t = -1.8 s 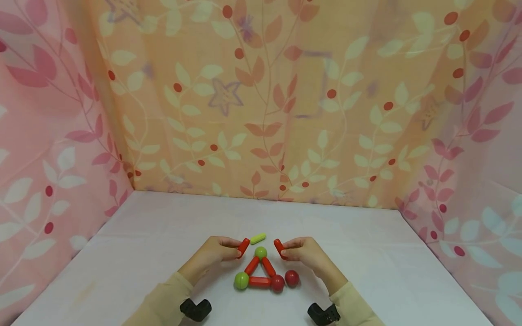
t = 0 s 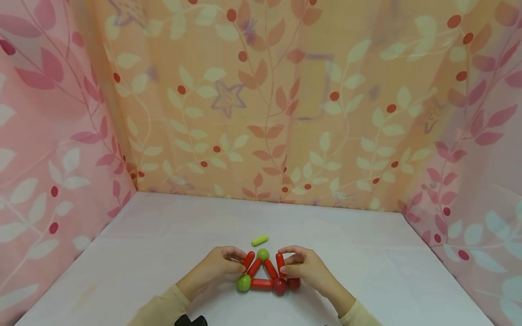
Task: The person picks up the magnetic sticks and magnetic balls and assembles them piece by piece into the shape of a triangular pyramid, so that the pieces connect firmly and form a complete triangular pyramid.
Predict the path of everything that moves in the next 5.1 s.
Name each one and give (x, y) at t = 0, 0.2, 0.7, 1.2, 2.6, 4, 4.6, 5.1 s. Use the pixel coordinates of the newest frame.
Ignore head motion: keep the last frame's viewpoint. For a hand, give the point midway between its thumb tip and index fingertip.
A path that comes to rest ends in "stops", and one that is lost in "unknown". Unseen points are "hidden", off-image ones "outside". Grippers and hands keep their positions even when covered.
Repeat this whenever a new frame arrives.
left hand: (245, 267) (244, 268) (245, 270) (246, 272) (244, 260) (253, 240) (256, 243) (255, 246)
right hand: (279, 262) (277, 264) (277, 267) (277, 271) (277, 265) (281, 244) (278, 250) (275, 258)

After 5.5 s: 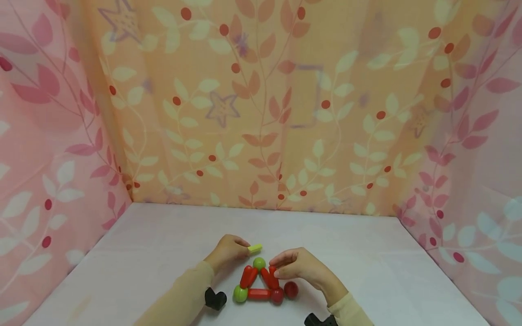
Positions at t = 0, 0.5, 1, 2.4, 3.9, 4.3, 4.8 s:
lime green magnetic stick: (254, 249) (249, 249) (246, 250) (256, 255) (260, 259) stops
left hand: (248, 254) (241, 253) (242, 252) (257, 255) (252, 261) stops

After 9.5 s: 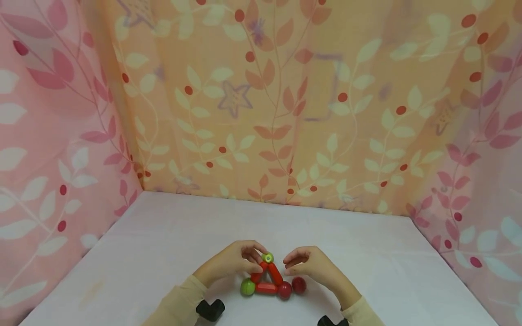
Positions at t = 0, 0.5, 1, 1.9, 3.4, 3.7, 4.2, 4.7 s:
red magnetic ball: (299, 284) (299, 284) (300, 285) (300, 286) (294, 273) (290, 269) (284, 264) (275, 258)
right hand: (283, 268) (298, 271) (300, 276) (298, 285) (293, 269) (290, 266) (284, 260) (274, 255)

